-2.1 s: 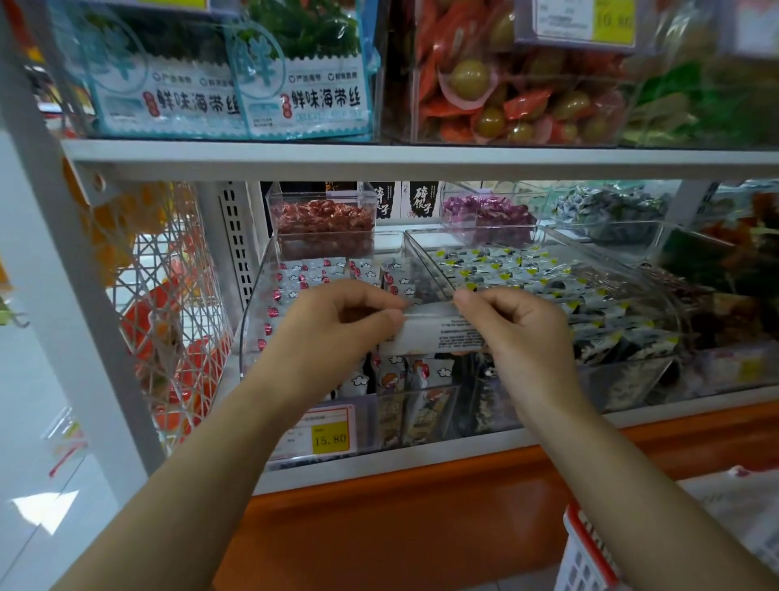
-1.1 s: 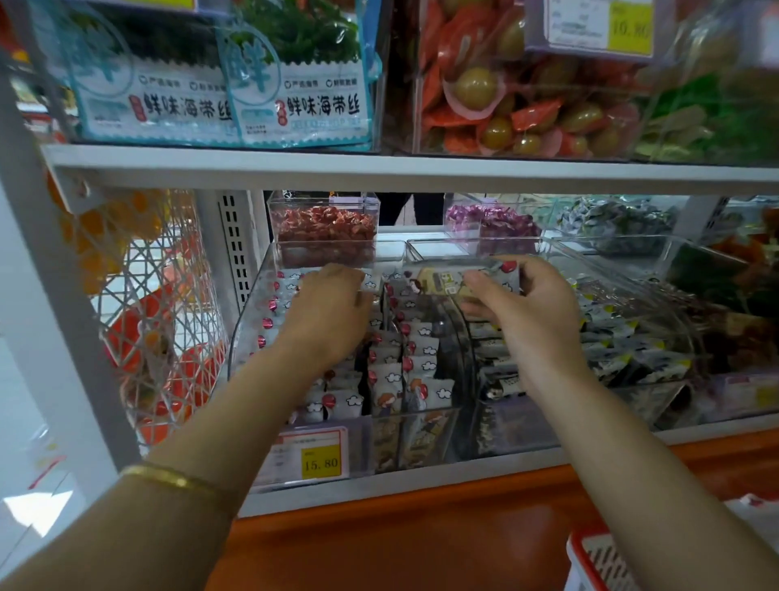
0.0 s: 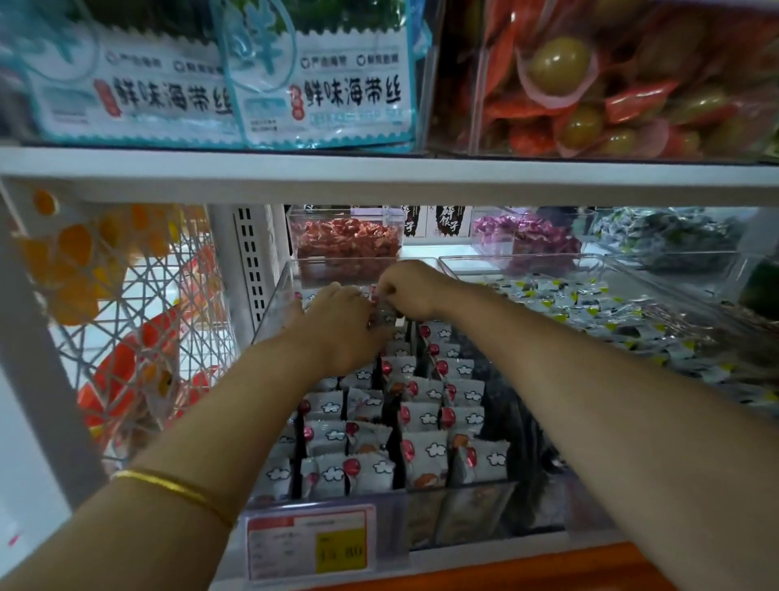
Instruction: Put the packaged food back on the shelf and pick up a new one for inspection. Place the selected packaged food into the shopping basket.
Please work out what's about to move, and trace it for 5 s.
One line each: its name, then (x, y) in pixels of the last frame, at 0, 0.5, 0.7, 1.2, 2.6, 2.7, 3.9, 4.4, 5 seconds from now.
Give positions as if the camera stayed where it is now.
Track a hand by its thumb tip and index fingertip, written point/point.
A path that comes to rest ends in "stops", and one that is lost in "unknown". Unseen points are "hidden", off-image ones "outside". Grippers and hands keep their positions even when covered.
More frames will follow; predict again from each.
small cartoon-printed snack packet: hidden hidden (379, 294) (383, 289) (428, 383) (439, 395) (498, 441) (495, 432) hidden
left hand: (391, 324)/(374, 334) (378, 332)/(366, 314) (373, 332)/(360, 318) (358, 326)/(352, 288) (346, 372)/(350, 367) (353, 374)/(353, 373) (453, 360)/(471, 354) (422, 355)/(447, 358) (606, 408)/(600, 365)
right hand: (386, 297)/(380, 307) (385, 286)/(383, 282) (386, 283)/(387, 285) (436, 249)/(434, 258) (498, 376)/(498, 340) (509, 350)/(504, 347) (461, 379)/(464, 361) (496, 375)/(499, 371) (718, 432)/outside

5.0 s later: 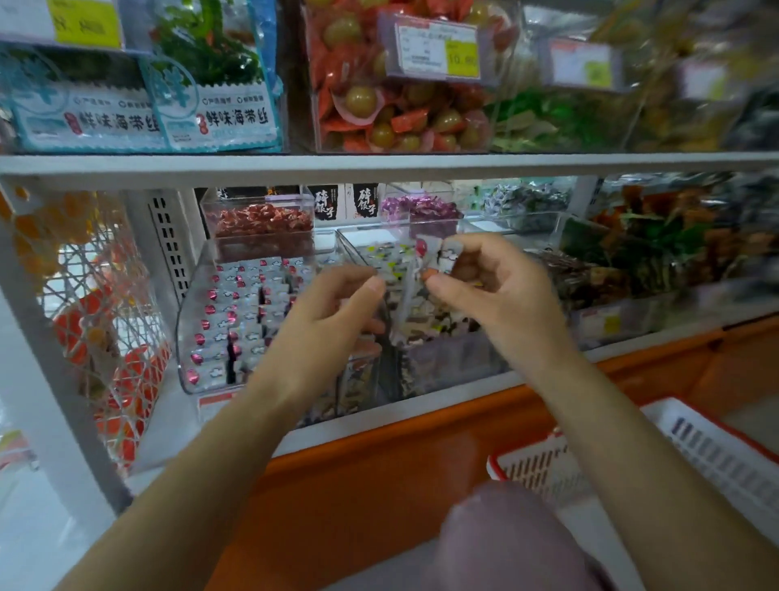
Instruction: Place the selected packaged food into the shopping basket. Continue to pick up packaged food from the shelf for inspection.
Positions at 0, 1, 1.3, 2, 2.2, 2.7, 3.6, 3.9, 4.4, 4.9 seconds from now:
small cartoon-printed snack packet: (422, 278) (558, 571) (574, 565) hidden hidden hidden hidden hidden hidden hidden
small cartoon-printed snack packet: hidden hidden hidden hidden hidden hidden (310, 276) (304, 273) (309, 281) (325, 291)
left hand: (374, 273)/(383, 260) (549, 411)/(547, 395) (547, 376)/(550, 371) (302, 316)/(305, 318) (326, 329)/(329, 315) (302, 332)/(306, 335) (258, 270)/(275, 288) (242, 270)/(260, 295) (257, 268)/(272, 270) (283, 292)/(296, 263)
right hand: (423, 277)/(433, 254) (574, 575)/(579, 561) (556, 421)/(550, 424) (345, 301)/(333, 300) (336, 326)/(329, 320) (354, 335)/(331, 326) (360, 273)/(352, 260) (358, 274)/(345, 250) (352, 266)/(359, 259) (348, 266)/(342, 271)

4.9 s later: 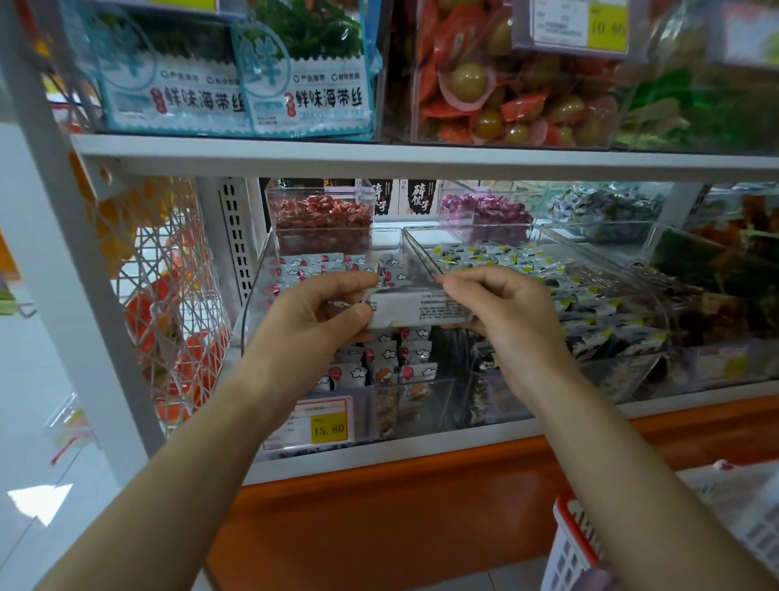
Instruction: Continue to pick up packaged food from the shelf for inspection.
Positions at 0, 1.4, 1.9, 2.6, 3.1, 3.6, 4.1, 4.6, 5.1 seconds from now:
small cartoon-printed snack packet: (411, 307) (480, 282) (438, 337) hidden hidden hidden hidden hidden hidden
small cartoon-printed snack packet: hidden hidden hidden hidden (445, 285) (402, 287) (403, 289) (421, 315) (420, 307)
left hand: (364, 303)/(382, 272) (385, 318)/(406, 322) (386, 345)/(410, 328) (365, 339)/(399, 318) (388, 313)/(388, 283) (347, 276)/(352, 297) (360, 279)/(367, 278) (388, 302)/(393, 300) (394, 302)/(397, 297)
right hand: (438, 280)/(434, 286) (504, 263)/(510, 259) (422, 329)/(431, 299) (398, 337)/(393, 318) (498, 242)/(495, 252) (456, 292)/(451, 281) (448, 290)/(450, 276) (444, 280)/(438, 300) (451, 277)/(441, 298)

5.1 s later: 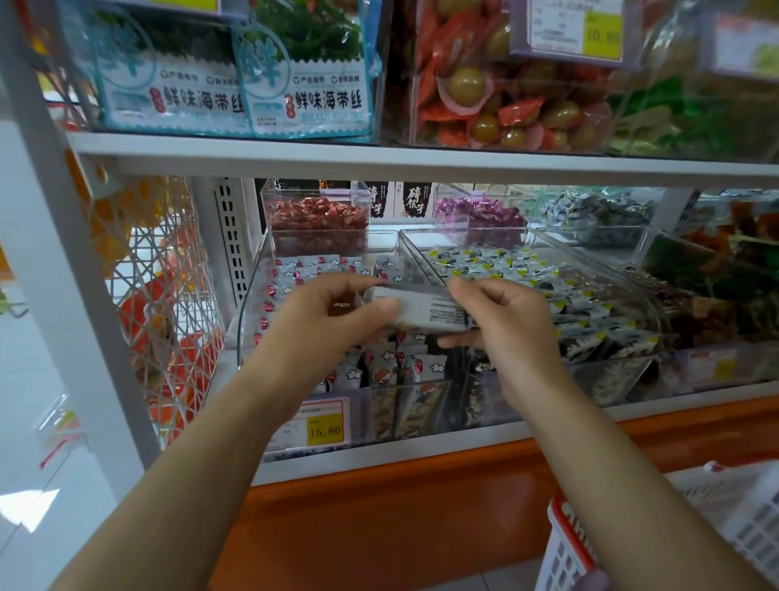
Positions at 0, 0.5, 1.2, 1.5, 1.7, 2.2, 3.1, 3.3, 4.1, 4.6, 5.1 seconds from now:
small cartoon-printed snack packet: (416, 308) (473, 276) (434, 316) (410, 339) hidden hidden hidden hidden hidden hidden hidden
small cartoon-printed snack packet: hidden hidden hidden hidden hidden (413, 311) (391, 292) (394, 288) (404, 301) (413, 323) (427, 282)
left hand: (391, 303)/(394, 298) (402, 321)/(405, 325) (428, 364)/(405, 313) (417, 362)/(398, 306) (402, 361)/(388, 305) (383, 338)/(377, 301) (331, 273)/(342, 294) (336, 278)/(343, 297) (367, 290)/(375, 268) (386, 303)/(377, 315) (361, 272)/(368, 284)
right hand: (447, 278)/(438, 299) (489, 265)/(491, 273) (431, 311)/(432, 281) (410, 338)/(404, 333) (417, 302)/(406, 317) (420, 274)/(416, 276) (442, 300)/(440, 283) (447, 295)/(446, 275) (433, 288)/(429, 271) (436, 285)/(432, 297) (449, 274)/(456, 261)

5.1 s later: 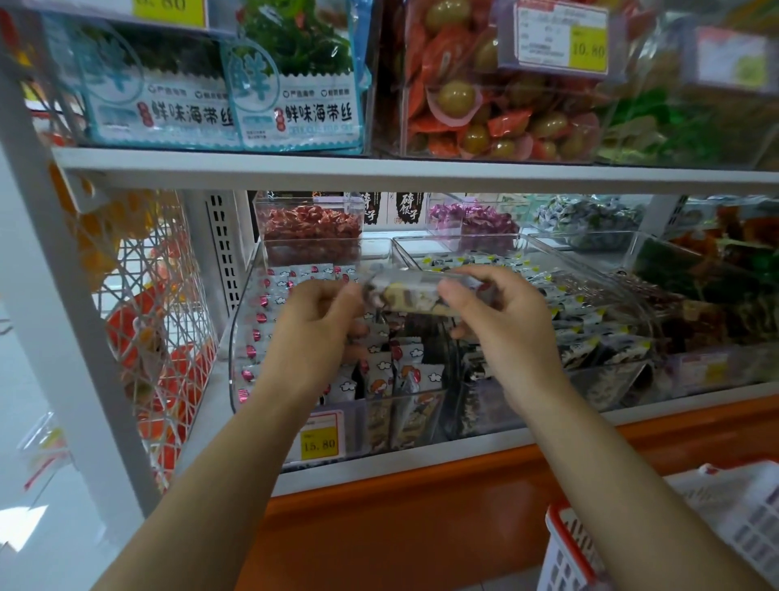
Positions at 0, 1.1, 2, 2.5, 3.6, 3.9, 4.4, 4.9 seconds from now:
small cartoon-printed snack packet: hidden hidden hidden (396, 308) (400, 296) (406, 307) (407, 322) (397, 331)
left hand: (353, 283)/(361, 295) (396, 351)/(416, 344) (360, 333)/(381, 330) (352, 321)/(371, 318) (344, 296)/(346, 290) (358, 286)/(371, 302) (369, 326)/(384, 287) (372, 306)/(368, 328)
right hand: (442, 284)/(448, 270) (407, 285)/(423, 258) (414, 302)/(389, 299) (400, 281)/(396, 280) (452, 304)/(453, 289) (453, 287)/(454, 288) (440, 296)/(435, 299) (425, 304)/(421, 312)

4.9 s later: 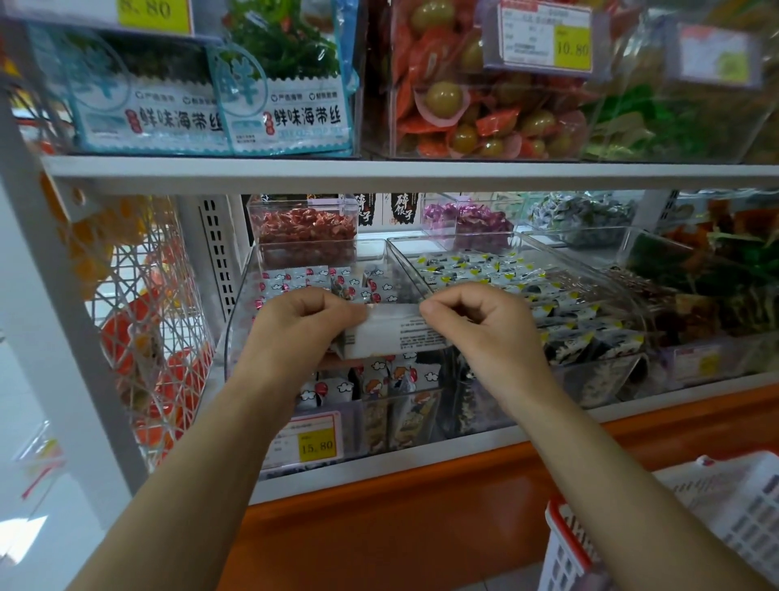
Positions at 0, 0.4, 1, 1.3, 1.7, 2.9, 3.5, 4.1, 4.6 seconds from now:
small cartoon-printed snack packet: (392, 331) (404, 295) (407, 295) (396, 316) hidden hidden hidden hidden hidden
small cartoon-printed snack packet: hidden hidden hidden hidden hidden (391, 292) (397, 302) (412, 329) (410, 319)
left hand: (367, 307)/(364, 329) (366, 292)/(376, 291) (397, 345)/(391, 336) (401, 346)/(396, 346) (362, 321)/(368, 328) (336, 287)/(343, 303) (366, 304)/(373, 293) (386, 319)/(391, 316) (387, 316)/(391, 305)
right hand: (419, 303)/(415, 312) (427, 304)/(431, 270) (397, 288)/(403, 260) (395, 317)/(388, 305) (398, 277)/(378, 285) (451, 280)/(443, 289) (440, 297)/(446, 290) (433, 290)/(431, 316) (439, 284)/(426, 294)

